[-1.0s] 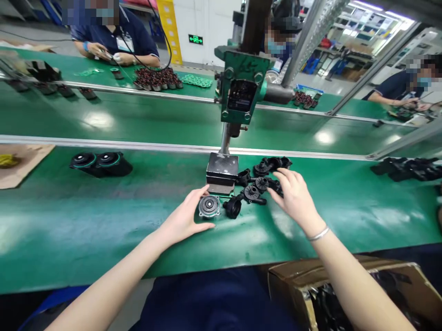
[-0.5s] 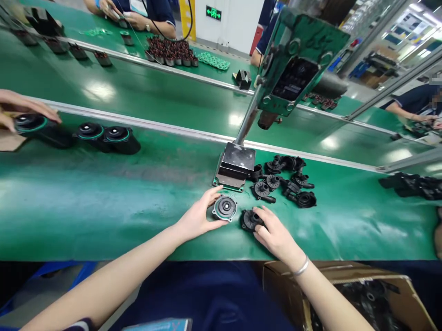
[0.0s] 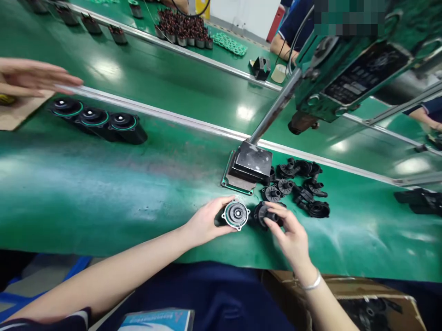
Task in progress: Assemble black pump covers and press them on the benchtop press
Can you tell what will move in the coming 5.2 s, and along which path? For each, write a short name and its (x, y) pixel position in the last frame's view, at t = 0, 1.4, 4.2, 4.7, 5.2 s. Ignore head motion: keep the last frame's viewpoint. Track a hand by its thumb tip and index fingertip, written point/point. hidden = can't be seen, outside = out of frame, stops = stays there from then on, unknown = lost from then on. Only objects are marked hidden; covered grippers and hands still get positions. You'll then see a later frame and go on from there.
black pump body with green seal: (235, 215) (226, 215) (265, 180) hidden hidden
black pump body with green seal: (69, 111) (69, 111) (69, 111) (69, 111) (94, 130)
black pump cover with spout: (266, 215) (239, 212) (286, 180) hidden hidden
left hand: (237, 229)/(235, 199) (236, 228)/(236, 198) (274, 197)/(283, 167) (203, 189)/(199, 135) (94, 136)/(96, 99)
right hand: (266, 223)/(267, 215) (240, 220)/(242, 208) unknown

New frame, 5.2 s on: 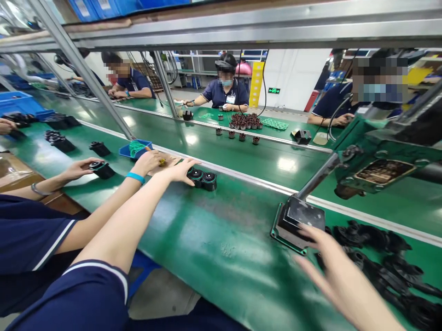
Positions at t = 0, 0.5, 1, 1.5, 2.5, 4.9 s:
black pump body with green seal: (209, 181) (220, 196) (251, 245) (293, 273) (282, 274) (314, 209)
black pump body with green seal: (197, 177) (207, 192) (218, 206) (231, 223) stops
black pump body with green seal: (197, 184) (208, 196) (220, 211) stops
black pump cover with spout: (334, 265) (334, 265) (335, 261) (316, 274) (303, 282) (327, 204)
left hand: (193, 185)/(199, 165) (206, 200)/(212, 186) (245, 256)/(264, 237) (299, 301)/(296, 255) (296, 295)/(293, 258) (326, 224)/(323, 194)
right hand: (279, 250)/(279, 217) (216, 206)/(220, 186) (329, 266)/(332, 254) (323, 278)/(323, 272) (301, 284)/(303, 269) unknown

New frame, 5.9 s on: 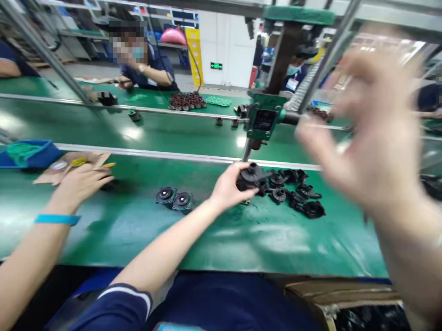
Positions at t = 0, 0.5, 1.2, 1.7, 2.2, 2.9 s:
black pump body with green seal: (246, 182) (350, 222) (389, 209) stops
black pump body with green seal: (182, 202) (205, 209) (236, 217) (240, 222) (235, 225) (233, 225)
black pump cover with spout: (254, 174) (367, 218) (408, 207) stops
black pump cover with spout: (278, 195) (278, 195) (268, 220) (272, 222) (246, 221) (245, 221)
left hand: (255, 191)/(251, 169) (206, 211)/(210, 184) (240, 229)/(235, 198) (243, 234)/(237, 208) stops
right hand: (277, 178)/(293, 127) (347, 221)/(372, 209) (268, 214)/(274, 210) (270, 223)/(273, 216) (239, 221)/(245, 213) (238, 222)/(245, 214)

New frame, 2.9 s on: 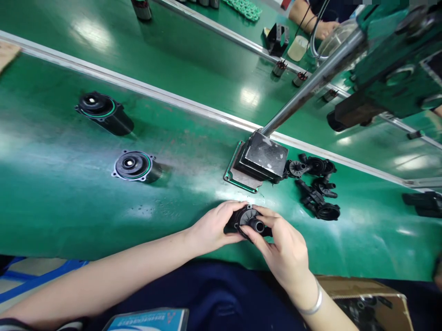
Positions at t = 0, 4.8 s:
black pump cover with spout: (253, 223) (337, 241)
left hand: (244, 236)/(249, 204) (278, 214)/(299, 192)

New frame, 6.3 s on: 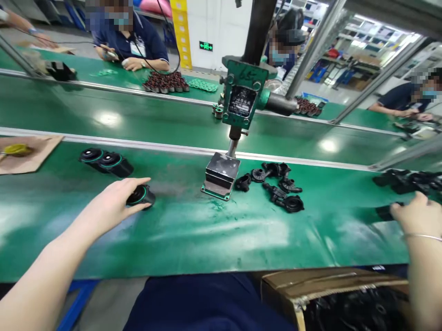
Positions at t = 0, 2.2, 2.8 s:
black pump body with green seal: (140, 196) (217, 224) (209, 227)
black pump cover with spout: (294, 204) (241, 216) (222, 220)
right hand: (382, 183)/(397, 183) (238, 220)/(238, 213) (215, 223)/(215, 212)

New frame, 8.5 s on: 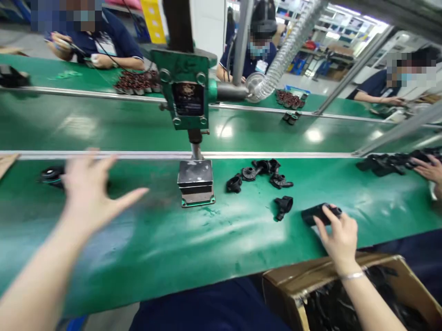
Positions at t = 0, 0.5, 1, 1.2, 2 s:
black pump body with green seal: (313, 216) (344, 189) (344, 189) (344, 189) hidden
black pump body with green seal: (92, 203) (128, 214) (161, 224) (173, 229) (196, 230)
black pump body with green seal: (54, 177) (106, 195) (150, 211) (142, 215) (147, 214)
black pump cover with spout: (330, 213) (364, 183) hidden hidden hidden
black pump cover with spout: (283, 206) (283, 206) (261, 216) (256, 216) (222, 221)
right hand: (315, 218)/(322, 207) (291, 204)/(292, 190) (259, 221)/(258, 212) (251, 221)/(252, 210) (220, 224)/(223, 214)

